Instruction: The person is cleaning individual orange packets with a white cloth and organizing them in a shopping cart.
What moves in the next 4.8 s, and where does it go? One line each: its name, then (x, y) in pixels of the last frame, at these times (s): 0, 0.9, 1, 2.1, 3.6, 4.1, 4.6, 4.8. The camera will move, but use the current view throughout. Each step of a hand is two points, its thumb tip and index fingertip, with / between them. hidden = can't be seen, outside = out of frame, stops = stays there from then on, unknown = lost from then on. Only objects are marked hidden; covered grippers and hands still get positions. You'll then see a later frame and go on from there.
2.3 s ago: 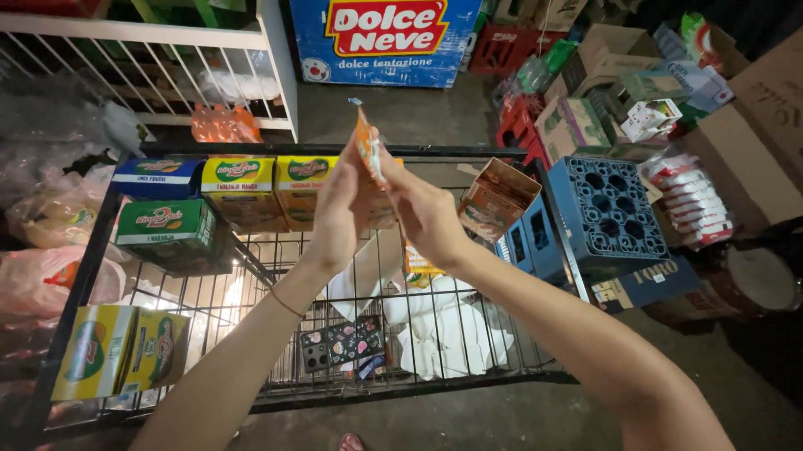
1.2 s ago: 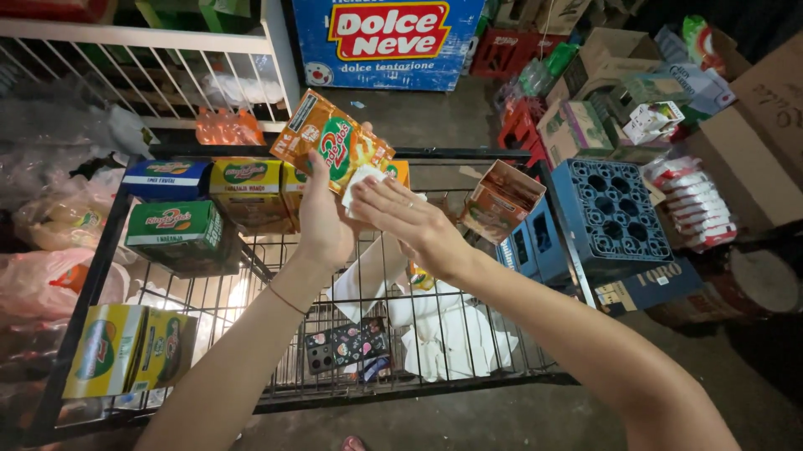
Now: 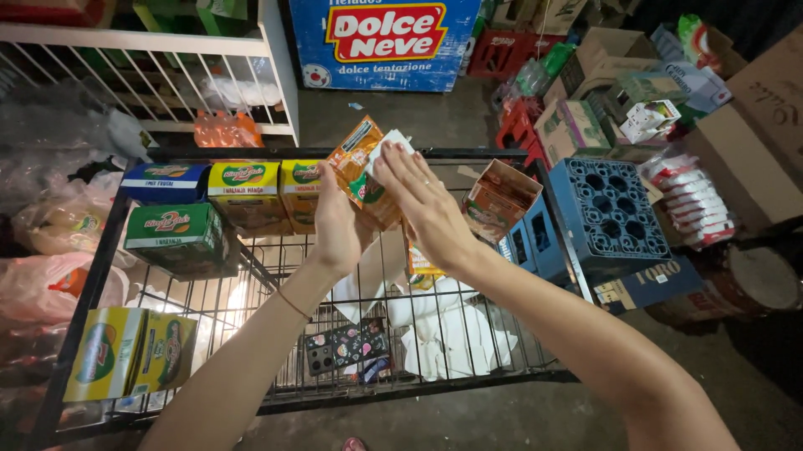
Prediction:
white cloth: (389, 148) (410, 129) (424, 135) (381, 163) (399, 176) (433, 141) (432, 139) (452, 123)
orange drink packet: (366, 173) (388, 193) (386, 193) (414, 193) hidden hidden hidden hidden
orange drink packet: (420, 256) (420, 256) (420, 256) (420, 256) (420, 256) (420, 256) (444, 246) (456, 232)
left hand: (320, 164)/(371, 141) (388, 182)/(388, 177) (385, 189)/(381, 184) (402, 190)/(398, 179) (397, 200)/(399, 185) (466, 278)/(439, 219) (460, 258)/(459, 228) (441, 249)/(452, 216)
right hand: (412, 194)/(373, 161) (428, 160)/(415, 124) (438, 148)/(439, 113) (409, 208)/(417, 192) (426, 182)/(440, 175) (447, 147)/(432, 139) (445, 148)/(432, 140) (462, 135)/(455, 120)

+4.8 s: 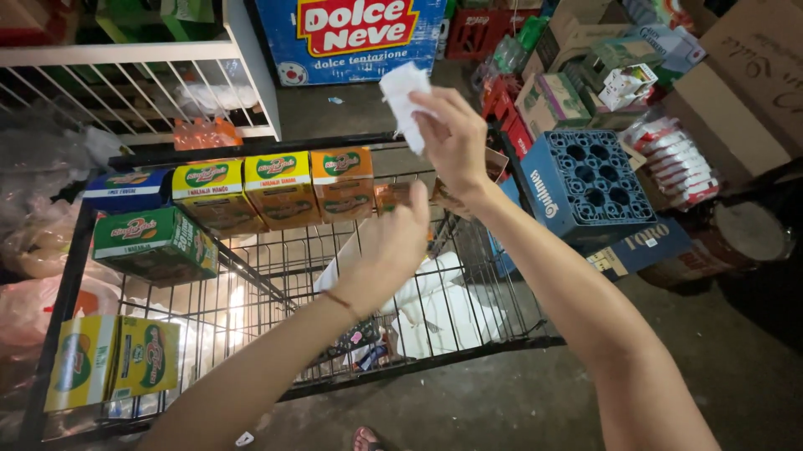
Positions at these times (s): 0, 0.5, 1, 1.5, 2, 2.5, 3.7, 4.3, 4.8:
white cloth: (406, 103) (387, 124) (380, 125) (345, 147) (353, 129) (342, 151) (358, 127) (371, 141) (382, 152)
orange drink packet: (404, 207) (335, 127) (338, 152) (296, 141) (304, 144) (318, 132) (340, 158) stops
left hand: (410, 230)/(418, 196) (318, 143)/(297, 118) (336, 147)/(342, 159) (277, 126)/(308, 114) (288, 131)/(326, 123) (251, 146)/(313, 139) (282, 151)/(350, 126) (347, 155)/(308, 115) (335, 144)/(356, 147)
right hand: (418, 114)/(408, 99) (396, 125)/(385, 123) (383, 137)/(381, 123) (360, 184)/(331, 176) (370, 168)/(336, 149) (349, 191)/(312, 178) (374, 181)/(340, 135) (352, 186)/(342, 133) (356, 167)/(361, 153)

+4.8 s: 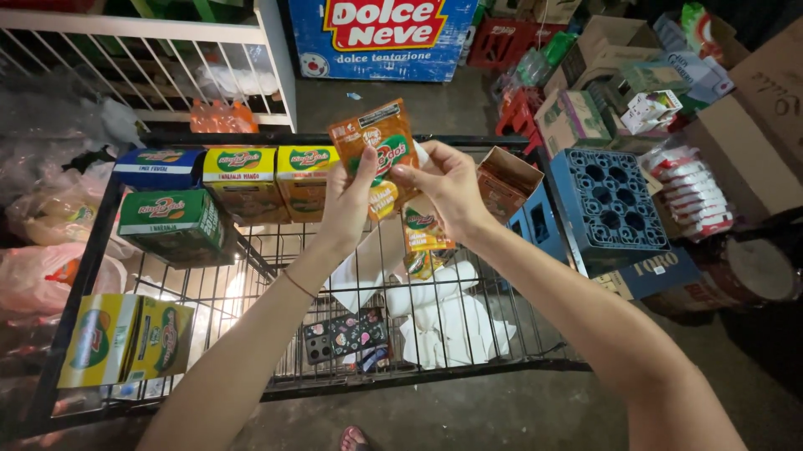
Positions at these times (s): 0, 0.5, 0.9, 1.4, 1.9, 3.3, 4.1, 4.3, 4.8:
white cloth: (422, 157) (380, 152) (376, 167) (367, 169) (386, 145) (405, 121) (378, 143) (386, 150) (394, 171)
orange drink packet: (379, 157) (333, 131) (339, 128) (373, 141) (366, 148) (398, 178) (410, 157) (421, 164) (514, 139)
left hand: (378, 144)/(395, 149) (315, 133)/(349, 117) (313, 156)/(365, 138) (317, 160)/(371, 140) (329, 155)/(391, 135) (393, 151)/(397, 157) (401, 167)/(393, 160) (409, 173)/(400, 163) (399, 170)/(399, 150)
right hand: (394, 169)/(399, 156) (392, 186)/(363, 166) (380, 195)/(349, 181) (381, 202)/(344, 184) (404, 189)/(365, 155) (436, 156)/(421, 138) (428, 138)/(438, 127) (415, 167)/(423, 152) (523, 128)/(523, 131)

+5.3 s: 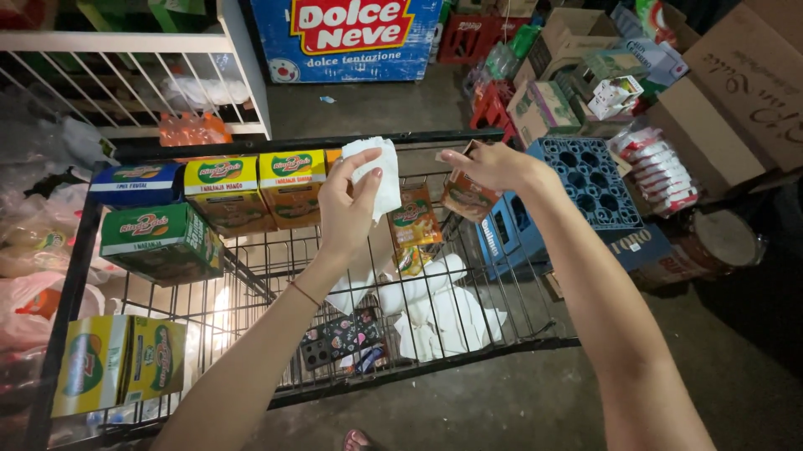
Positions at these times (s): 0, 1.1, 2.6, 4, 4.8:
white cloth: (376, 172) (431, 105) (394, 142) (343, 187) (342, 171)
orange drink packet: (414, 217) (414, 217) (334, 153) (342, 150) (363, 163)
left hand: (378, 169)/(380, 151) (442, 271)/(425, 249) (336, 158)/(340, 157) (281, 180)/(341, 161) (295, 172)/(362, 148)
right hand: (450, 145)/(475, 167) (447, 114)/(432, 107) (396, 151)/(395, 148) (367, 217)/(325, 210) (370, 214)/(327, 191)

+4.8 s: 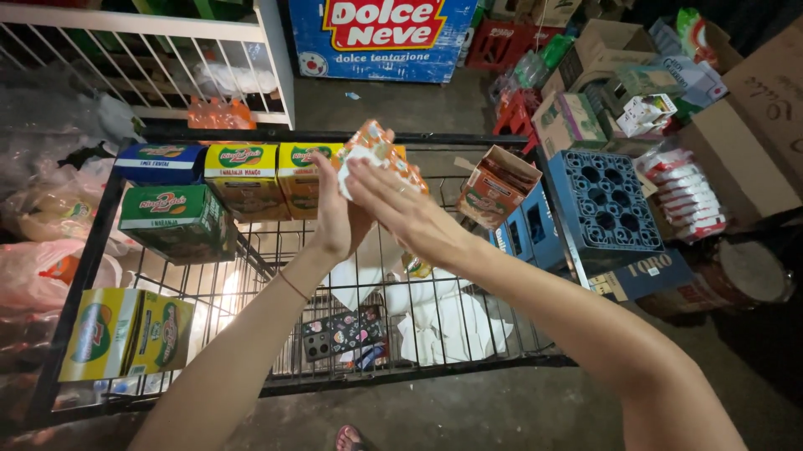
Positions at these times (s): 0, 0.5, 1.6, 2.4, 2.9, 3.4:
white cloth: (359, 164) (378, 138) (421, 149) (368, 184) (391, 135) (378, 152)
orange drink packet: (380, 158) (373, 173) (376, 150) (335, 133) (345, 141) (359, 140)
left hand: (312, 161)/(381, 144) (327, 138)/(365, 117) (390, 159)/(371, 128) (305, 146)/(351, 128) (317, 140)/(351, 122) (310, 147)/(383, 146)
right hand: (383, 210)/(342, 183) (394, 190)/(369, 145) (401, 160)/(403, 144) (374, 215)/(337, 206) (412, 176)/(379, 151) (395, 191)/(364, 163)

